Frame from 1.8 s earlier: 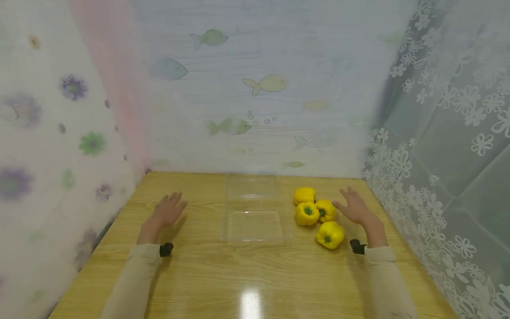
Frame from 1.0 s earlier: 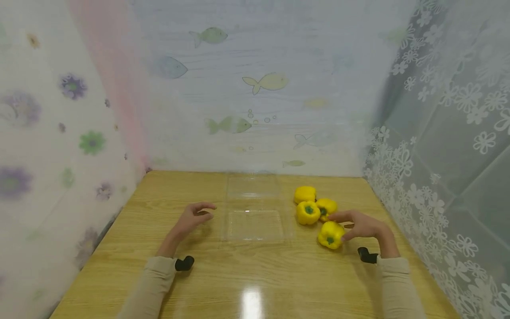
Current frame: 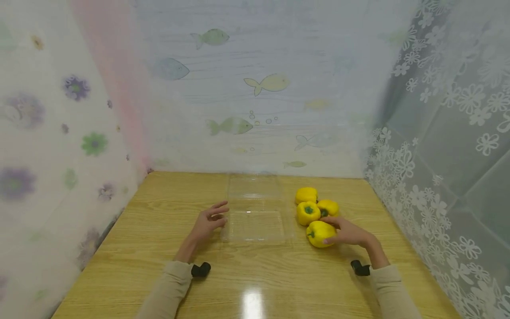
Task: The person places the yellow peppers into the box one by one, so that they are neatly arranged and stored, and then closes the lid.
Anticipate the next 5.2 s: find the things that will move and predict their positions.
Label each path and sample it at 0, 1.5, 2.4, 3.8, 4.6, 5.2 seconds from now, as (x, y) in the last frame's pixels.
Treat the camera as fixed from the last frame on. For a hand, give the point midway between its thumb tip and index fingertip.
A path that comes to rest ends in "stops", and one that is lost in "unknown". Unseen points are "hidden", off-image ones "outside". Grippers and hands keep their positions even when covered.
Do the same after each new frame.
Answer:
yellow bell pepper: (321, 234) (318, 234) (317, 229) (308, 223) (304, 221) (295, 218)
right hand: (318, 230) (319, 231) (319, 226) (310, 220) (307, 219) (298, 217)

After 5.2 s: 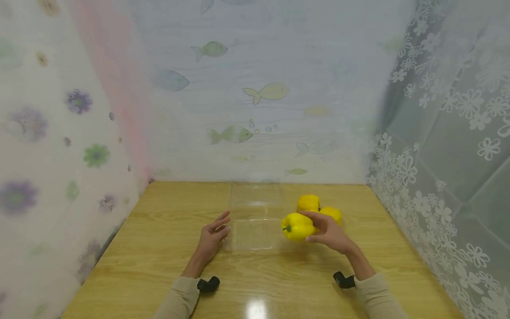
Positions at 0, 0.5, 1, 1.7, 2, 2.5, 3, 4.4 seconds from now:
yellow bell pepper: (297, 227) (289, 226) (280, 226) (264, 229) (261, 229) (254, 227) (250, 225) (248, 220)
right hand: (300, 225) (291, 224) (283, 224) (266, 226) (262, 226) (254, 224) (248, 221) (246, 217)

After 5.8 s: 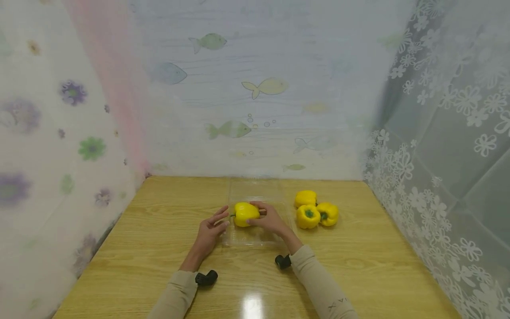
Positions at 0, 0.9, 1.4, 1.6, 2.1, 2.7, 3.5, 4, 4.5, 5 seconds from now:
right hand: (246, 211) (245, 211) (246, 210) (247, 210) (256, 205) (280, 192) (311, 199) (313, 216) (305, 217) (302, 218)

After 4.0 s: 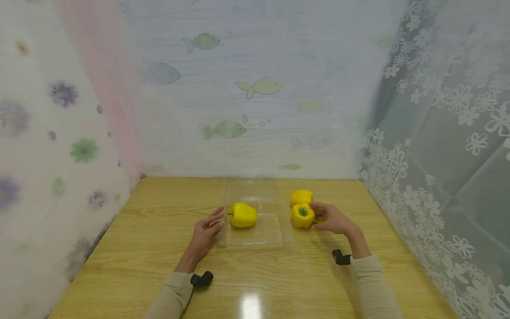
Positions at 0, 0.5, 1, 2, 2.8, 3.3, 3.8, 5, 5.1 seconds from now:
right hand: (309, 215) (301, 217) (297, 217) (299, 218) (299, 216) (297, 217) (297, 217) (300, 215) (300, 214)

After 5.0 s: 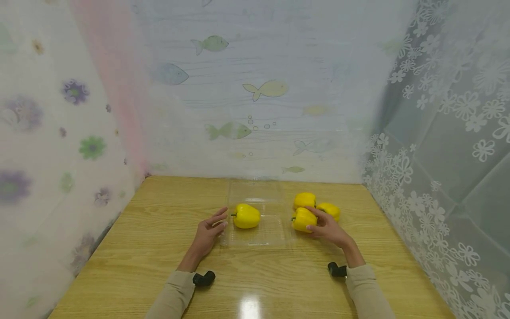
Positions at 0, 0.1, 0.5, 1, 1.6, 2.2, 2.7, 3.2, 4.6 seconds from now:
yellow bell pepper: (304, 220) (305, 219) (306, 218) (306, 216) (305, 213) (300, 210) (295, 211) (286, 210) (271, 214)
right hand: (304, 217) (304, 216) (305, 214) (306, 212) (305, 209) (300, 209) (294, 210) (286, 209) (268, 211)

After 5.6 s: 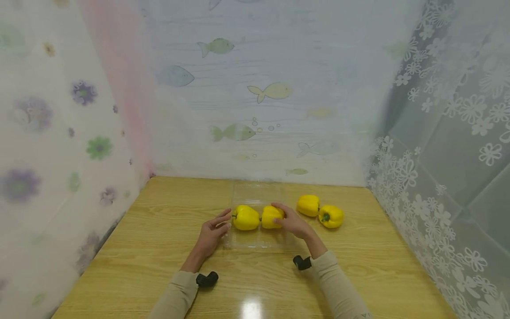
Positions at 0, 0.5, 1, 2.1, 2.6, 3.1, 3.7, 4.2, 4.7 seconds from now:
right hand: (270, 211) (271, 212) (272, 212) (280, 205) (308, 195) (327, 195) (328, 205) (329, 208) (330, 210)

